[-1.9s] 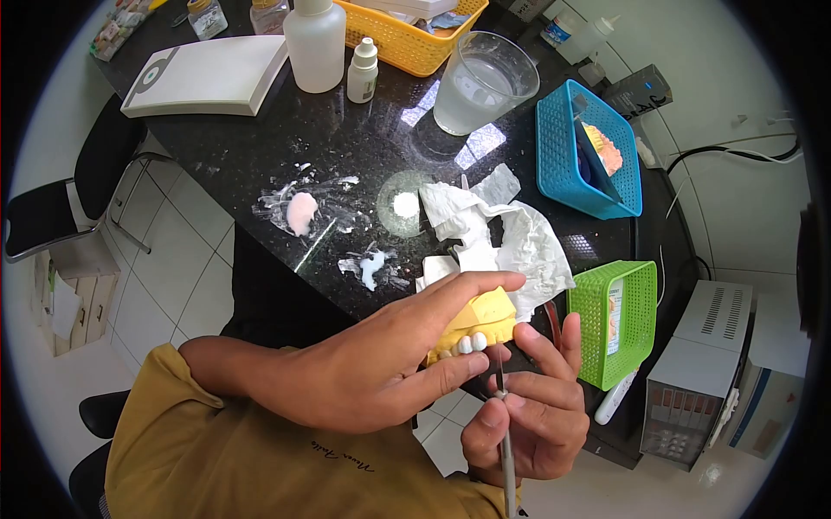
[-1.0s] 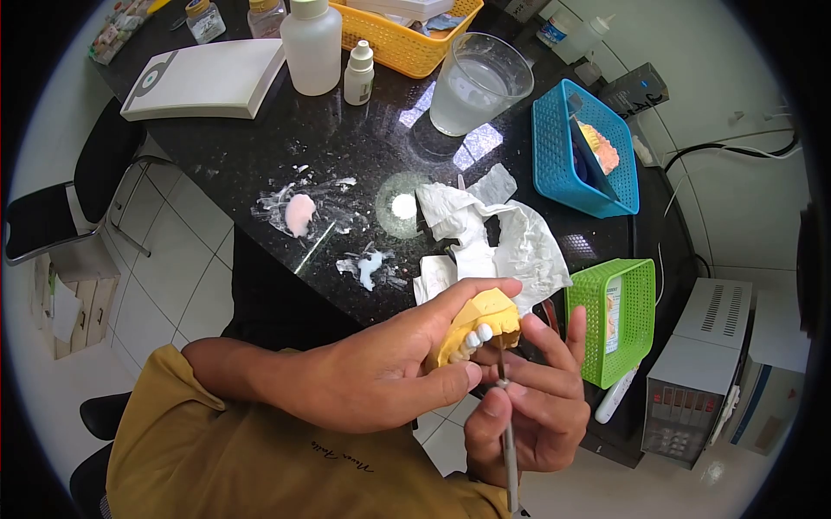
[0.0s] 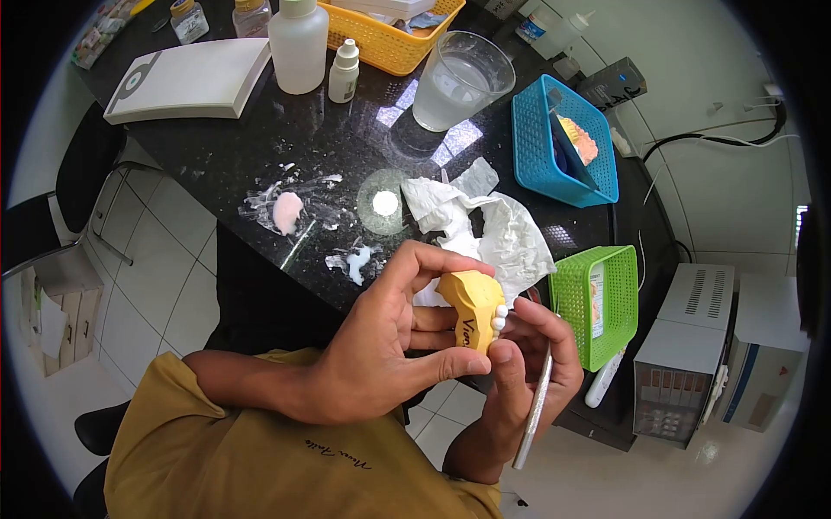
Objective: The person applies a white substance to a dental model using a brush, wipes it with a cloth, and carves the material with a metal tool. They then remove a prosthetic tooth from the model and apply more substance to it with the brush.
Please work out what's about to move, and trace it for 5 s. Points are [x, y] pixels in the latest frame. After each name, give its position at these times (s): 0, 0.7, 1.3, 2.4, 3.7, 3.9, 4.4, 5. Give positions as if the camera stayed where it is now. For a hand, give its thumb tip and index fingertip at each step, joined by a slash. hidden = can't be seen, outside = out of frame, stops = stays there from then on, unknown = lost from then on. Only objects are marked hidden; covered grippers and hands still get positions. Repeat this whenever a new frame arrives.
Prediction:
yellow dental model: [473, 310] [475, 312] [472, 317] [473, 319] [472, 320] [471, 321] [464, 303] [475, 237]
white prosthetic teeth piece: [499, 320] [500, 323] [497, 331] [497, 334] [498, 338] [498, 339] [529, 338] [562, 355]
metal carving tool: [539, 392] [543, 380] [541, 386] [547, 389] [540, 396] [539, 397] [563, 391] [563, 424]
left hand: [483, 360]/[469, 263] [481, 364]/[470, 265] [472, 374]/[469, 271] [470, 376]/[472, 268] unknown

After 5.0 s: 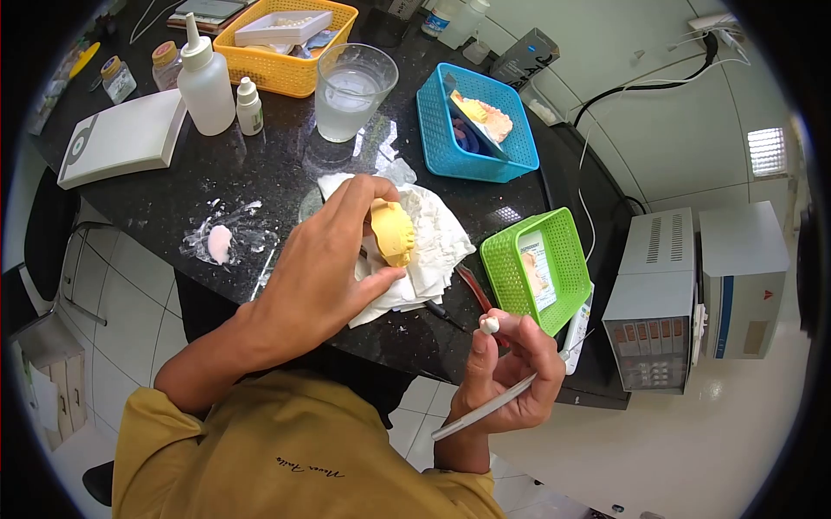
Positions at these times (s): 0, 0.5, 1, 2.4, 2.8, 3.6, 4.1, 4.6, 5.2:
yellow dental model: [391, 232] [372, 244] stops
white prosthetic teeth piece: [490, 326] [480, 315] [472, 321] [326, 321] [323, 319] [294, 318] [302, 324] [309, 318] [288, 333]
metal carving tool: [509, 394] [518, 357] [500, 343] [472, 213] [446, 194] stops
black fine-tipped brush: [441, 314] [441, 314] [441, 314] [441, 314] [456, 264] [507, 51] [541, 148] [448, 370] [373, 355]
left hand: [395, 270]/[391, 197] [409, 310]/[399, 237] [445, 345]/[436, 320] [298, 321]/[306, 311] [294, 320]/[302, 304] [275, 322]/[277, 303] [283, 329]/[280, 316] [286, 327]/[286, 310] [275, 336]/[274, 331]
right hand: [474, 327]/[524, 316] [483, 326]/[493, 278] [476, 325]/[489, 320] [466, 263]/[483, 217] [445, 312]/[447, 297] [480, 57]/[486, 54] [523, 130]/[539, 119] [431, 352]/[431, 337] [386, 368]/[393, 332]

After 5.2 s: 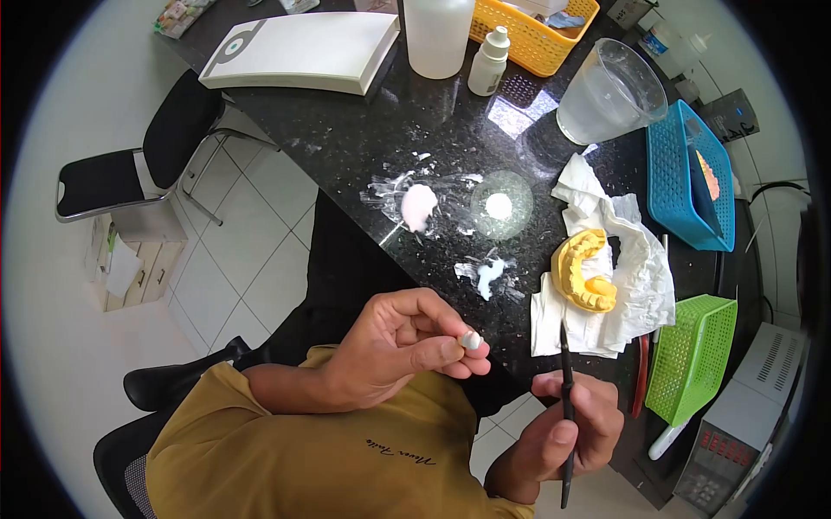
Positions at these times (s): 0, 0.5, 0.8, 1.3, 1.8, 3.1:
white prosthetic teeth piece: [470, 341] [454, 341] [434, 339] [428, 326] stops
black fine-tipped brush: [567, 409] [550, 393] [542, 388] [535, 385] [538, 385] [494, 404]
left hand: [453, 339]/[454, 332] [439, 333]/[451, 328] [425, 331]/[430, 322] [420, 324]/[418, 317] stops
right hand: [572, 427]/[587, 386] [531, 361]/[555, 354] [519, 357]/[543, 353] [507, 357]/[532, 349] [511, 359]/[534, 350] [467, 396]/[490, 388]

